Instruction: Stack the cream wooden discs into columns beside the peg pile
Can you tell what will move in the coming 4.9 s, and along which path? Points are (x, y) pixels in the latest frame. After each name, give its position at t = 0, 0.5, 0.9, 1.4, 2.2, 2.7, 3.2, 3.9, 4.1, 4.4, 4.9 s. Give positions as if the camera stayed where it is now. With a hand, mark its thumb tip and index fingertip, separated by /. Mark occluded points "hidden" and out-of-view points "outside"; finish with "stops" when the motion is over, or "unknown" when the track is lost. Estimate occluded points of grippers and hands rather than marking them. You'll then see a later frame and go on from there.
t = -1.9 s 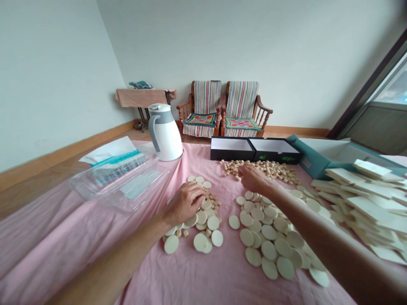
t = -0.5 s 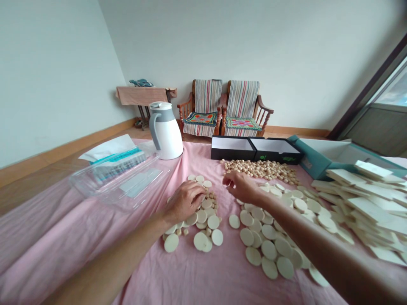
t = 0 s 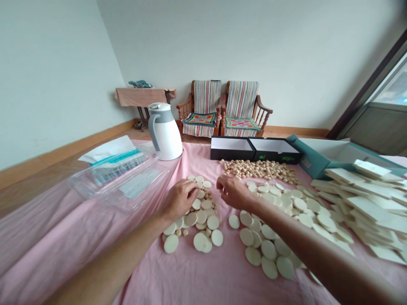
right hand: (227, 191)/(221, 189) (224, 186)/(216, 184) (222, 189)/(215, 188) (227, 191)/(221, 190) (241, 175)/(235, 175) (226, 206)/(218, 203) (249, 172)/(242, 170) (231, 209)/(222, 206) (246, 180)/(239, 178) (229, 192)/(221, 191) (220, 201)/(213, 199)

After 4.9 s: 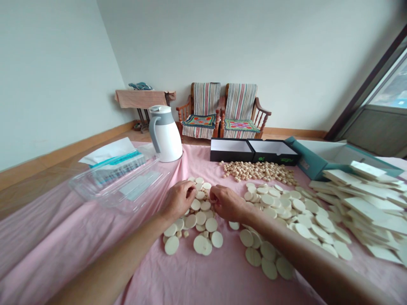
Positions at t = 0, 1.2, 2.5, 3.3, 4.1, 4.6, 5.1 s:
cream wooden disc: hidden hidden hidden hidden hidden (186, 208) (237, 202)
left hand: (195, 190)/(197, 191) (194, 189)/(197, 190) (206, 200)/(213, 194) (211, 208)/(217, 204) (195, 208)/(205, 205) (185, 210)/(191, 207) (221, 203)/(226, 193)
right hand: (221, 203)/(214, 201) (234, 192)/(228, 189) (274, 184)/(272, 187) stops

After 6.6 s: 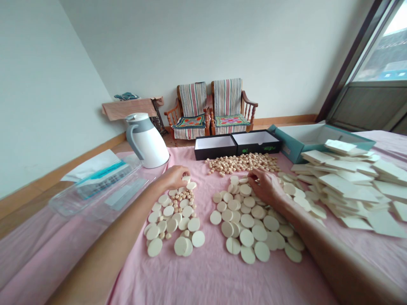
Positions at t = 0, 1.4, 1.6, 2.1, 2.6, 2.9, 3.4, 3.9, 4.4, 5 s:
cream wooden disc: (191, 186) (193, 186) (194, 185) (223, 209) stops
cream wooden disc: (186, 179) (209, 206) stops
left hand: (187, 183)/(191, 179) (195, 191)/(198, 184) (192, 190)/(197, 187) (203, 188)/(206, 182) (200, 189)/(206, 190) (209, 164)/(213, 161) (190, 195)/(195, 195) (199, 177)/(204, 177) (195, 196)/(199, 195) (188, 185)/(193, 186)

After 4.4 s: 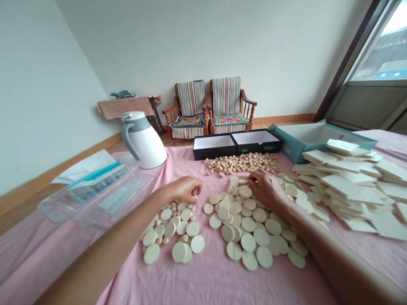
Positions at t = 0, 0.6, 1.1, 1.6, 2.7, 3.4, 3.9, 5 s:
left hand: (194, 198)/(199, 197) (187, 186)/(192, 187) (195, 180)/(199, 180) (192, 196)/(197, 196) (198, 244)/(201, 220) (194, 209)/(196, 207) (181, 196)/(186, 196) (175, 200)/(180, 200)
right hand: (252, 180)/(249, 182) (252, 180)/(250, 183) (252, 180)/(250, 183) (251, 180)/(249, 183) (252, 180)/(250, 183) (251, 180)/(251, 183) (249, 178)/(247, 180) (214, 173)/(209, 174)

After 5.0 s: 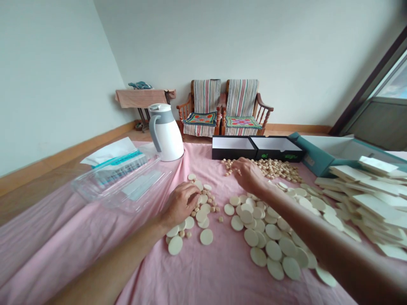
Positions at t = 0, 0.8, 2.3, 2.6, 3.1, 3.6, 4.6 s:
right hand: (236, 174)/(231, 174) (241, 171)/(235, 170) (239, 175)/(233, 174) (220, 191)/(214, 191) (214, 204)/(205, 203) (249, 172)/(242, 169) (242, 171)/(237, 170)

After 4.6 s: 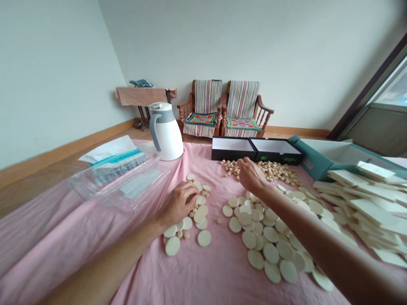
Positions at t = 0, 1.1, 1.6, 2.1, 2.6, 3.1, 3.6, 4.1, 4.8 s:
cream wooden disc: hidden hidden hidden (197, 186) (198, 191) (202, 193) (234, 210) stops
small wooden bead: (219, 220) (219, 220) (219, 220) (219, 220) (219, 220) (219, 220) (219, 219) (231, 168) hidden
left hand: (197, 195)/(201, 197) (195, 193)/(199, 196) (195, 193)/(199, 196) (195, 202)/(197, 196) (199, 198)/(200, 191) (204, 198)/(208, 193) (223, 223)/(228, 225) (231, 171)/(234, 169) (199, 188)/(199, 185)
right hand: (241, 172)/(236, 172) (225, 178)/(219, 176) (221, 181)/(216, 184) (273, 179)/(269, 181) (278, 185)/(273, 186) stops

